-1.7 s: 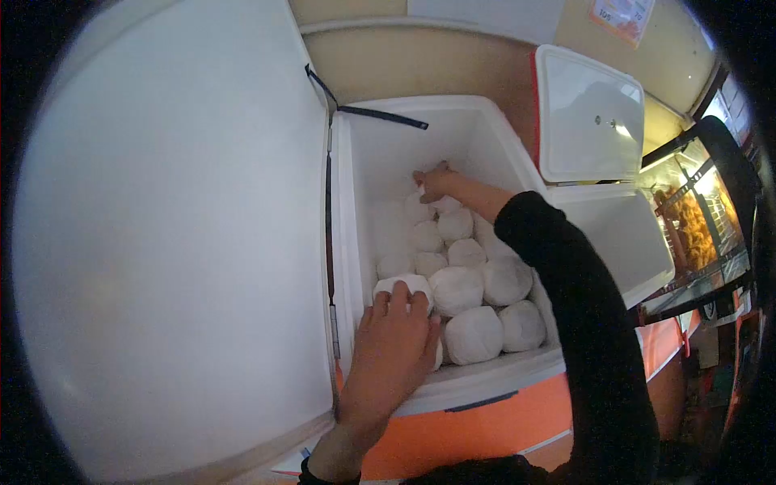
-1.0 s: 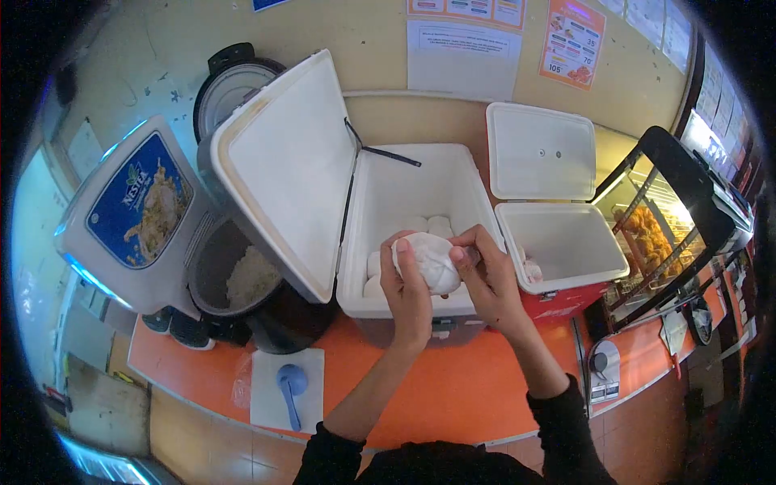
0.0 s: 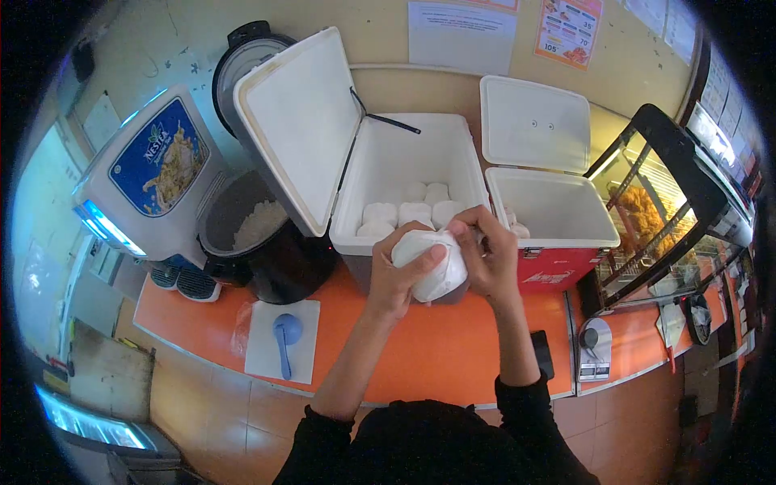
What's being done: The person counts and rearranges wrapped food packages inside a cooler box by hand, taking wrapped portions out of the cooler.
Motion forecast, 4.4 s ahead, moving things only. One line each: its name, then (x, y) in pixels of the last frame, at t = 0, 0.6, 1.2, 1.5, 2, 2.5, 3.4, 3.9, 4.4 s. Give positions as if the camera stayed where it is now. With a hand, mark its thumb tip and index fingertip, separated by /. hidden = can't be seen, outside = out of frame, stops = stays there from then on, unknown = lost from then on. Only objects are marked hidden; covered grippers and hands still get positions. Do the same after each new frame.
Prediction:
white paper-wrapped rice portion: (429, 264) (423, 252) (417, 229) (394, 192) (379, 214) stops
white paper-wrapped rice portion: hidden hidden hidden hidden hidden hidden (388, 223) (387, 200) (389, 213)
white paper-wrapped rice portion: hidden hidden (371, 228) (371, 228) (371, 228) (373, 226) (372, 210) (373, 218) (374, 207)
left hand: (442, 249)/(440, 243) (387, 238)/(398, 237) (385, 222)/(383, 213) (339, 236)/(340, 233) (364, 228)/(365, 221) (354, 214)/(357, 209) (385, 213)/(382, 209) (384, 227)/(380, 217) (385, 215)/(384, 203)
right hand: (454, 225)/(457, 225) (451, 252)/(431, 238) (413, 228)/(417, 213) (384, 179)/(393, 185) (371, 206)/(382, 197) (368, 221)/(377, 215) (381, 222)/(385, 224) (383, 195)/(387, 195) (389, 215)/(386, 210)

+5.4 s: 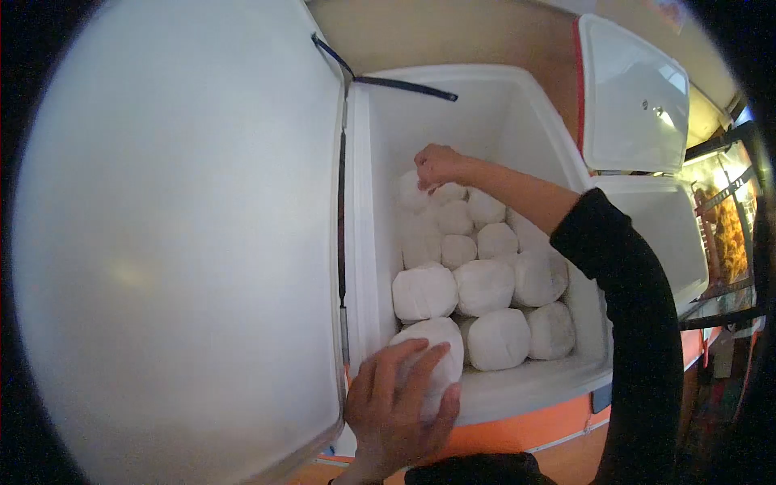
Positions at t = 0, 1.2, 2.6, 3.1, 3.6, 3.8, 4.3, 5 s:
white paper-wrapped rice portion: (416, 190) (453, 299) (429, 298) (421, 296) (422, 297) (425, 295) (423, 298) (419, 295)
white paper-wrapped rice portion: (455, 218) hidden hidden (454, 221) (452, 224) (427, 209) (492, 335) (498, 337)
left hand: (454, 381)/(442, 348) (445, 341)/(432, 287) (446, 313)/(433, 294) (454, 328)/(432, 302) (461, 329)/(442, 302) (454, 326)/(438, 302) (455, 327)/(443, 303) (498, 369)/(495, 324)
right hand: (419, 191)/(427, 182) (517, 383)/(513, 315) (422, 284)/(416, 284) (458, 214)/(446, 207) (460, 227)/(432, 224) (447, 213)/(414, 195) (493, 341)/(495, 303) (451, 208)/(441, 177)

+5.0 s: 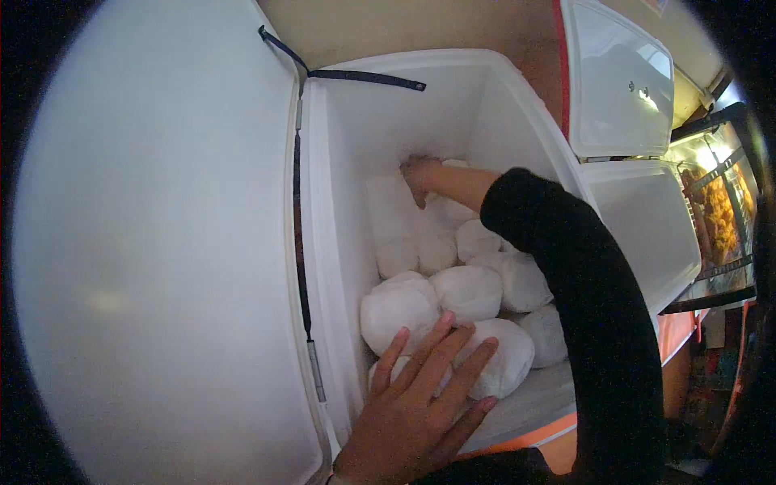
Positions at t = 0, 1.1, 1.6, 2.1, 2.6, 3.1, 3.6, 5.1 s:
white paper-wrapped rice portion: (422, 177) (564, 342) (628, 474) outside outside (632, 443) (563, 349) (552, 336)
left hand: (496, 399)/(489, 349) (504, 390)/(504, 346) (623, 467)/(609, 405) outside/(636, 464) outside/(623, 465) (593, 484)/(606, 412) (519, 394)/(512, 370) (521, 417)/(517, 368)
right hand: (426, 207)/(412, 174) (564, 383)/(552, 289) (687, 445)/(650, 397) unknown

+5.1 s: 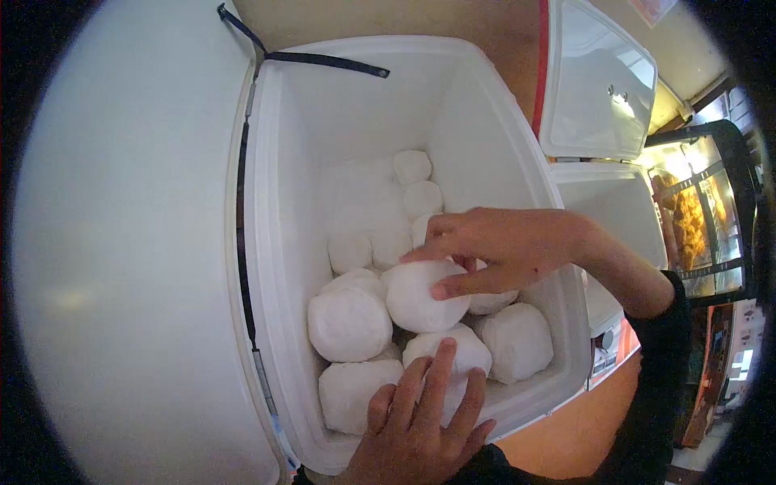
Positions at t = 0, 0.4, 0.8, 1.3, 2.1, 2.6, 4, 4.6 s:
white paper-wrapped rice portion: (412, 167) (412, 167) (419, 166) (391, 166) (514, 476) outside outside (514, 282)
left hand: (483, 424)/(478, 377) (493, 413)/(471, 339) (488, 424)/(474, 343) (488, 423)/(474, 345) outside/(454, 415) outside outside/(499, 445) (486, 347)/(459, 291)
right hand: (440, 311)/(414, 266) (402, 183)/(395, 165) (416, 195)/(400, 152) (403, 189)/(382, 148) (502, 459)/(541, 483) outside (572, 463)/(560, 438) (512, 293)/(494, 231)

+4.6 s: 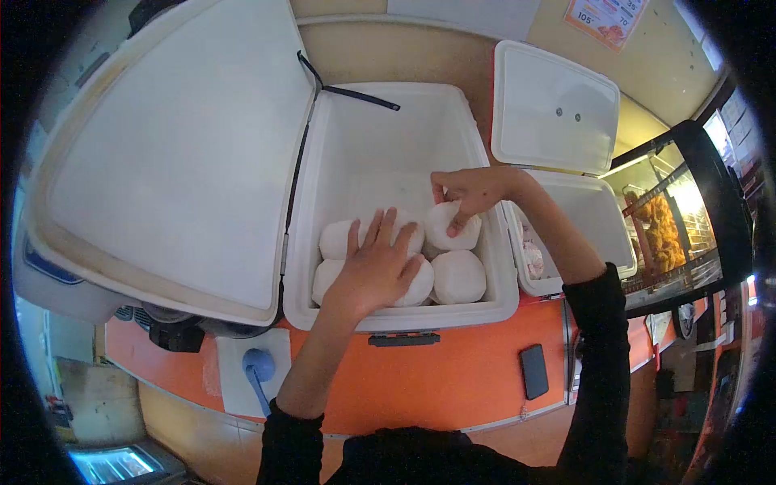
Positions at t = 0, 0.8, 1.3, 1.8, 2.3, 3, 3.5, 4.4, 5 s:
white paper-wrapped rice portion: hidden hidden (364, 242) (362, 229) (377, 217) (370, 258) (357, 254) (359, 251) (373, 275)
left hand: (423, 254)/(409, 219) (429, 275)/(413, 233) (460, 311)/(439, 253) (458, 331)/(445, 267) (412, 356)/(429, 320) (375, 266)/(371, 212) (370, 265)/(360, 203) (367, 258)/(353, 201) (393, 283)/(398, 222)
right hand: (449, 232)/(443, 197) (424, 198)/(426, 201) (370, 238)/(371, 227) (356, 232)/(355, 211) (362, 191)/(374, 186) (390, 212)/(376, 211) (402, 232)/(387, 214) (397, 249)/(399, 226) (388, 198)/(384, 205)

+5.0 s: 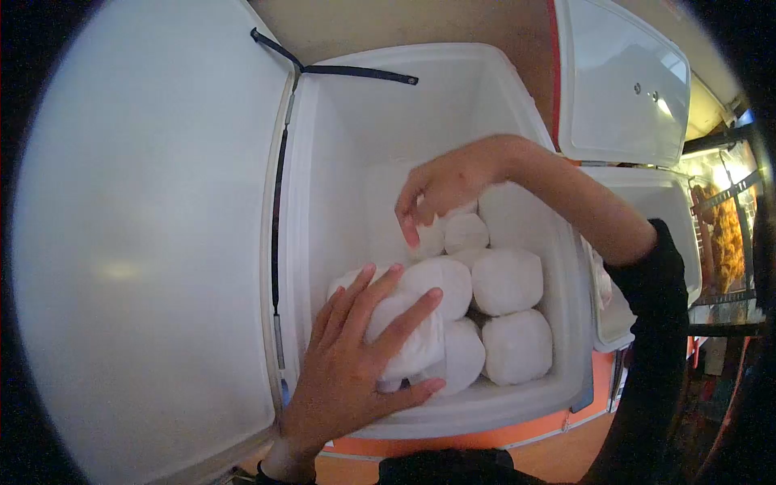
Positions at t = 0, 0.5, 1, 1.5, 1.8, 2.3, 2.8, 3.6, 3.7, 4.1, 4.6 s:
white paper-wrapped rice portion: (403, 336) (394, 326) (393, 326) (400, 333) (401, 333) (391, 331) (400, 335) (489, 357) (492, 348) (485, 342) (437, 327)
white paper-wrapped rice portion: (424, 239) (425, 245) (426, 246) (500, 285) (482, 307) (512, 342) stops
white paper-wrapped rice portion: (461, 206) (461, 206) (461, 206) (461, 206) (461, 206) (461, 206) (461, 198) (630, 289) (636, 328) (602, 341) (531, 344)
left hand: (429, 384)/(435, 299) (447, 409)/(446, 334) (443, 419)/(452, 351) (421, 381)/(390, 299) (430, 383)/(404, 304) (430, 395)/(423, 318) (452, 436)/(469, 385) (490, 397)/(485, 293) (490, 390)/(478, 284) (477, 389)/(472, 302) (439, 380)/(420, 289)
right hand: (416, 235)/(410, 237) (430, 247)/(418, 229) (427, 258)/(412, 231) (506, 301)/(479, 236) (488, 294)/(462, 251) (449, 225)/(445, 215) (459, 217)/(452, 202) (624, 273)/(612, 210) (633, 308)/(624, 243) (596, 311)/(583, 270) (522, 308)/(499, 287)

